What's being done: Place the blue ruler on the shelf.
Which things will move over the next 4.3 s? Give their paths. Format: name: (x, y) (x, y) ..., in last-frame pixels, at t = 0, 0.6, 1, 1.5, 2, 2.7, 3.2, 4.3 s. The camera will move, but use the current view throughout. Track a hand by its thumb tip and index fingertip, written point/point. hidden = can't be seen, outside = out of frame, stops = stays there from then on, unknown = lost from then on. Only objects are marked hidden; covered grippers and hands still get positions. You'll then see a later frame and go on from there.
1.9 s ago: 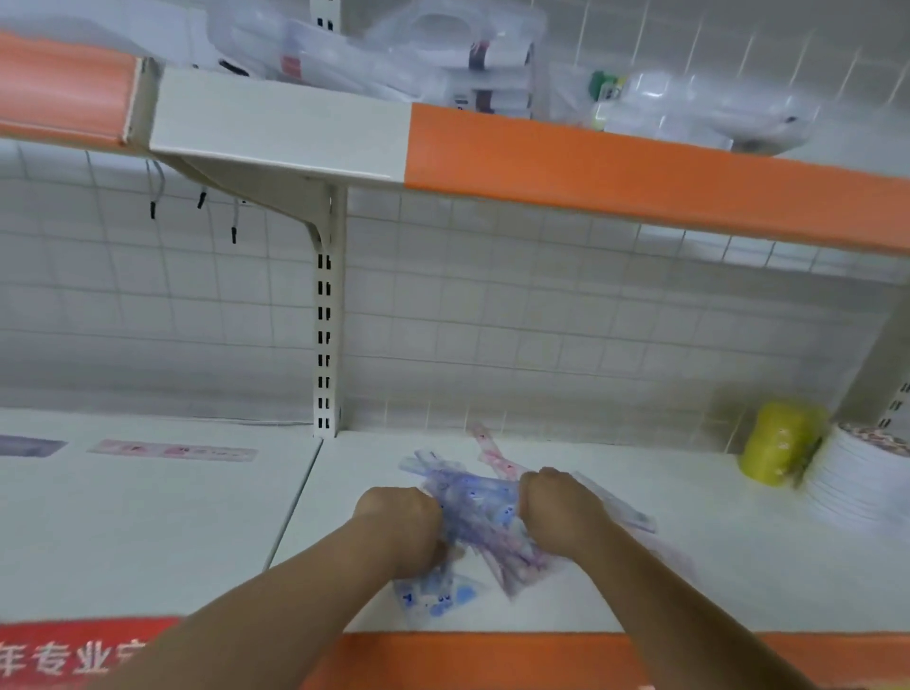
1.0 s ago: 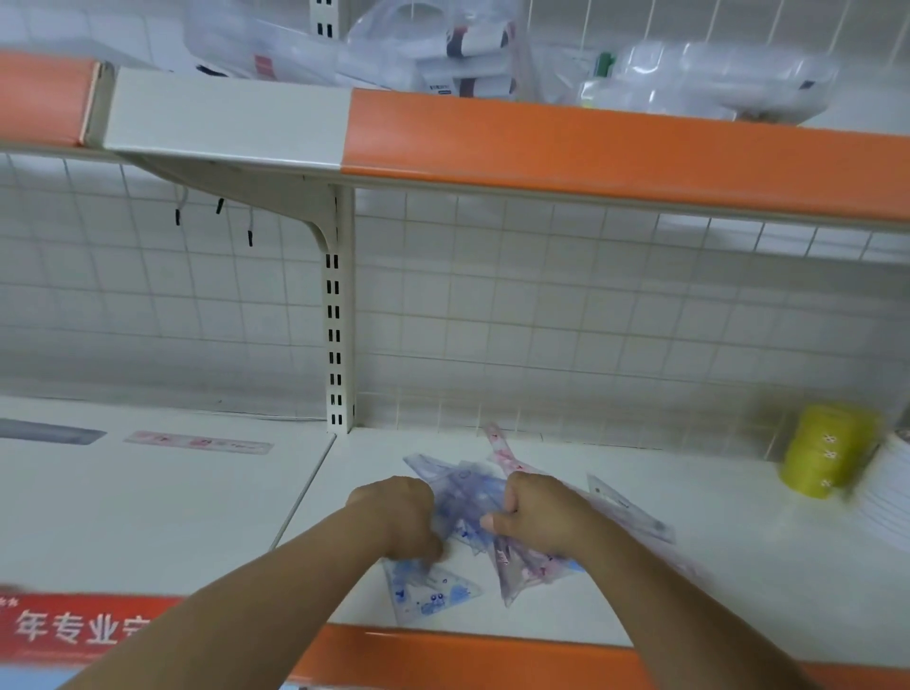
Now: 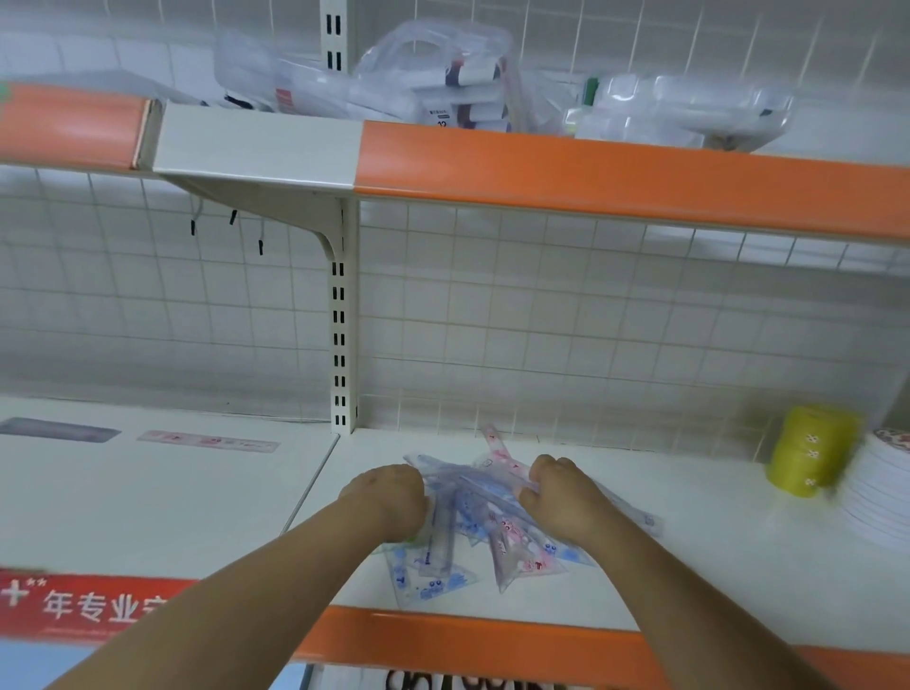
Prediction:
blue patterned ruler: hidden (410, 509) (393, 522) (280, 521) outside outside outside outside
clear straight ruler: hidden (480, 493) (458, 495) (345, 498) (111, 543) outside outside outside
left hand: (417, 492)/(408, 493) (349, 510)/(351, 498) (310, 520)/(325, 508) (187, 529)/(200, 517) outside outside outside outside
right hand: (523, 483)/(535, 481) (502, 505)/(507, 487) (480, 504)/(485, 484) (360, 509)/(378, 480) (115, 570)/(157, 527) outside outside outside

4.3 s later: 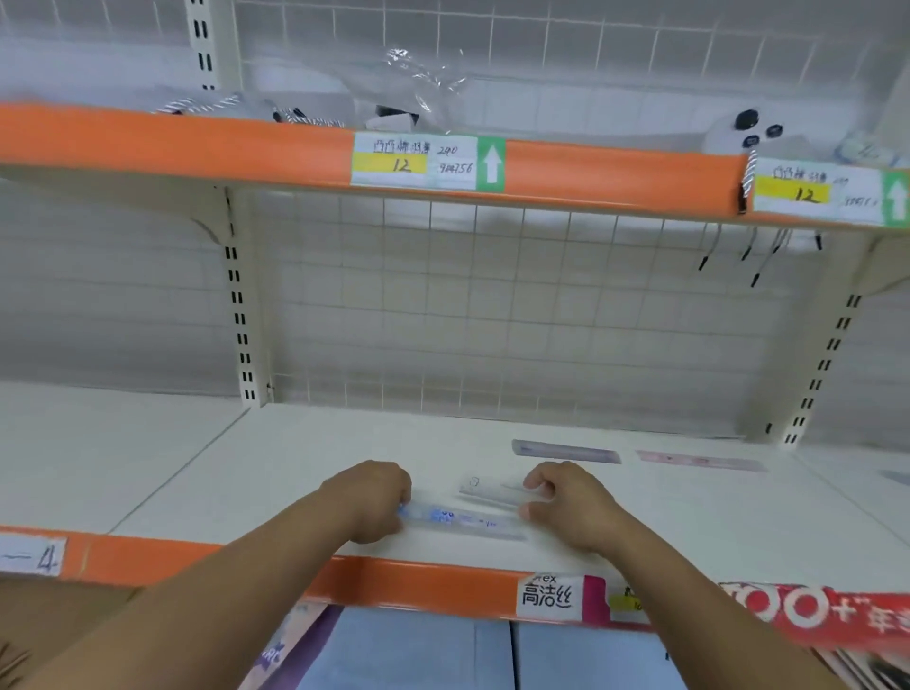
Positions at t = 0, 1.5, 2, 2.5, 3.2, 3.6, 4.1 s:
clear straight ruler: (500, 492) (571, 516) (568, 518) (570, 508) (561, 474) (547, 440) (539, 440)
left hand: (400, 513)/(405, 496) (420, 532)/(410, 494) (399, 544)/(371, 506) (402, 544)/(363, 510) (400, 546)/(365, 514) stops
right hand: (518, 508)/(525, 488) (587, 529)/(588, 511) (585, 523)/(590, 512) (589, 521)/(587, 506) (566, 490)/(565, 462) (555, 450)/(549, 430) (550, 440)/(542, 424)

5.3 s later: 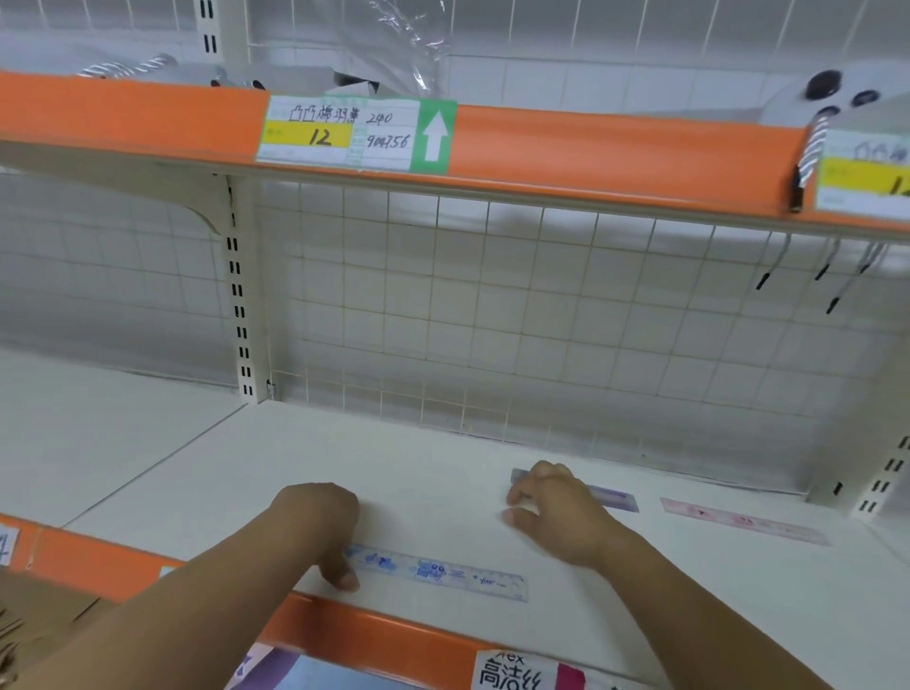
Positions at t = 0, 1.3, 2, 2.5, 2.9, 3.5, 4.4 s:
blue patterned ruler: (434, 572) (447, 542) (430, 454) (418, 464) (416, 467) (417, 465) (420, 459)
left hand: (354, 582)/(331, 539) (366, 600)/(352, 543) (364, 595)/(356, 530) (355, 594)/(350, 524) (353, 593)/(349, 528) (359, 597)/(348, 526) (372, 528)/(359, 515)
right hand: (499, 507)/(503, 499) (509, 553)/(494, 545) (463, 476)/(465, 460) (452, 471)/(451, 455) (447, 477)/(448, 459) (445, 466)/(452, 452) (456, 520)/(474, 532)

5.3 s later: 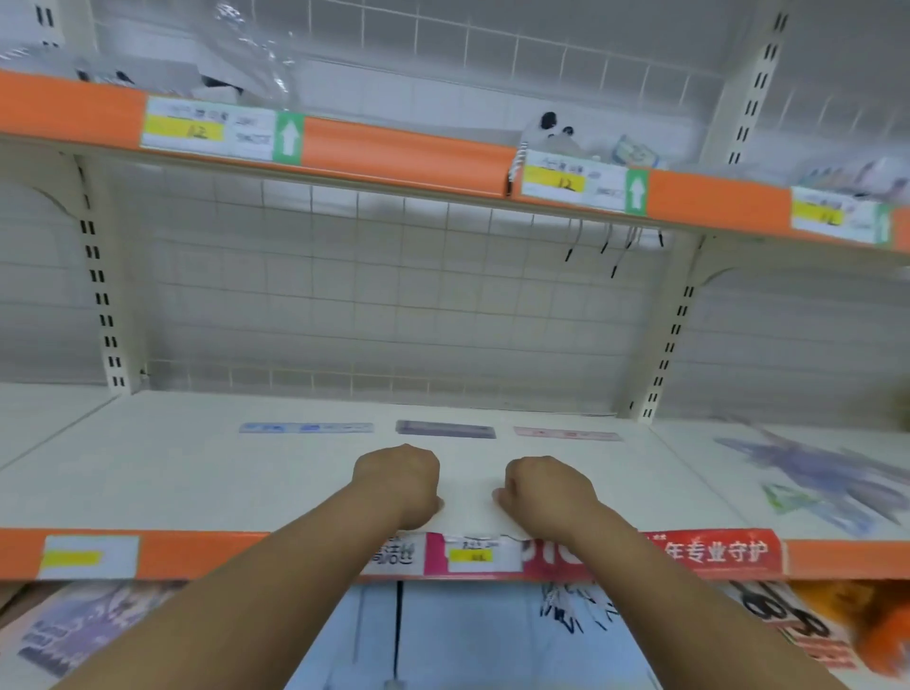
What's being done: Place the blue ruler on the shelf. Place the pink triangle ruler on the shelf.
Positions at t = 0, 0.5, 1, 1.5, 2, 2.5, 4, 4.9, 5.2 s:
pink triangle ruler: hidden hidden hidden hidden hidden hidden (849, 504) (828, 479) (812, 470)
clear straight ruler: hidden hidden hidden hidden hidden hidden (842, 450) (852, 430) (825, 436)
left hand: (438, 487)/(421, 476) (608, 505)/(579, 491) (721, 457)/(692, 448) (758, 448)/(729, 442) (801, 449)/(774, 439) (827, 463)/(810, 455) (840, 470)/(815, 472) (826, 493)/(786, 452) (804, 473)/(774, 447)
right hand: (495, 481)/(511, 492) (650, 502)/(669, 515) (747, 469)/(784, 482) (803, 458)/(832, 468) (840, 448)/(816, 435) (879, 452)/(877, 457) (880, 460)/(876, 459) (879, 447)/(873, 433) (858, 447)/(836, 427)

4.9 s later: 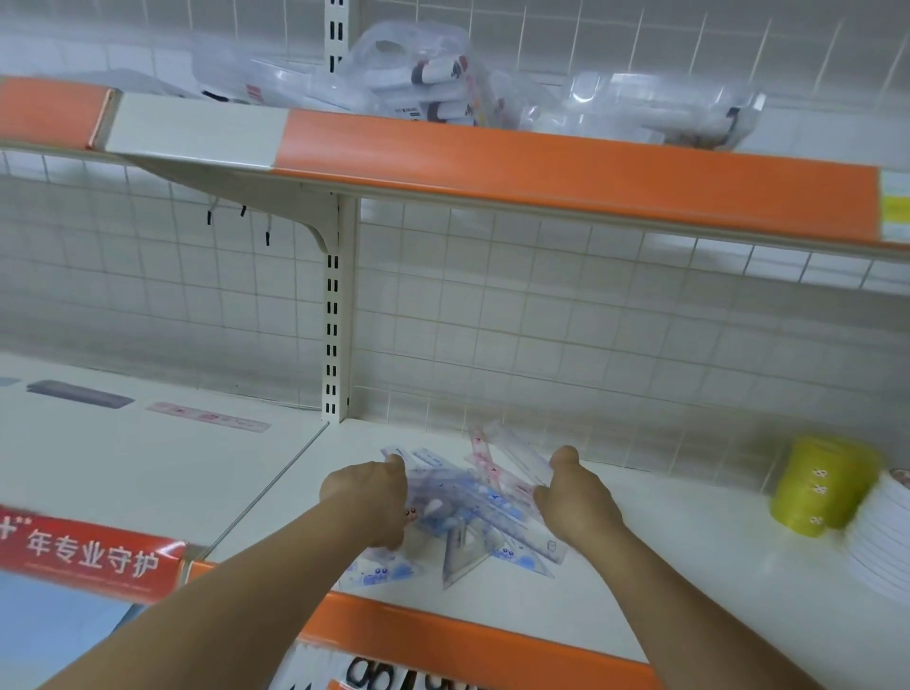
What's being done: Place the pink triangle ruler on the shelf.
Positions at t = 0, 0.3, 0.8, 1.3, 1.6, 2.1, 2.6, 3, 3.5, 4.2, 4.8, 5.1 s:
pink triangle ruler: (421, 509) (390, 492) (199, 475) outside outside outside outside outside outside outside outside outside
clear straight ruler: (522, 455) (462, 456) (283, 451) (3, 453) outside outside outside outside outside outside outside outside
left hand: (386, 524)/(385, 465) (351, 491)/(356, 456) (143, 477)/(157, 442) outside outside outside outside outside outside outside outside outside
right hand: (543, 483)/(556, 464) (495, 476)/(496, 448) (328, 468)/(346, 448) (92, 469)/(123, 440) (20, 460)/(55, 432) outside/(21, 394) (10, 385)/(26, 375) outside outside outside outside outside

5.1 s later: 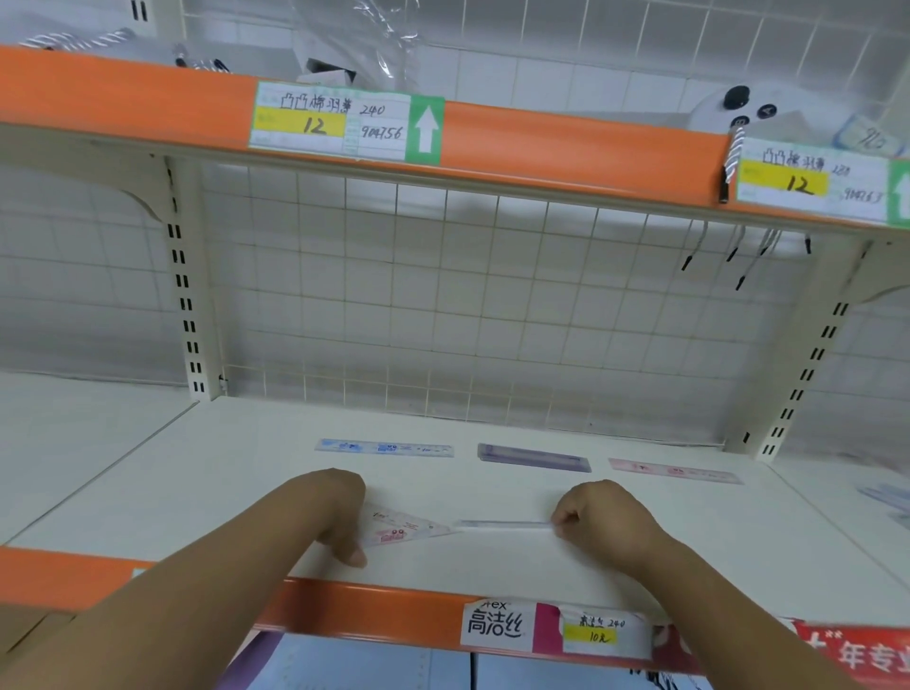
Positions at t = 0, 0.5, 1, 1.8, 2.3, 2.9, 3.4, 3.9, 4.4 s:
pink triangle ruler: (394, 528) (393, 529) (394, 531) (396, 533) (402, 535) (402, 535) (401, 534) (372, 529) (374, 516)
clear straight ruler: (508, 525) (504, 532) (505, 526) (506, 475) (513, 449) (517, 452) (540, 458) stops
left hand: (361, 561)/(343, 528) (365, 561)/(344, 530) (365, 558)/(347, 521) (373, 556)/(349, 522) (382, 557)/(361, 517) (379, 557)/(362, 513) (379, 560)/(359, 522) (303, 562)/(254, 544) (298, 560)/(256, 530)
right hand: (566, 523)/(559, 543) (546, 529)/(545, 522) (545, 530)/(541, 512) (532, 481)/(524, 458) (536, 449)/(531, 430) (539, 460)/(531, 451) (463, 476)/(469, 484) (405, 525)/(414, 505) (409, 519)/(424, 508)

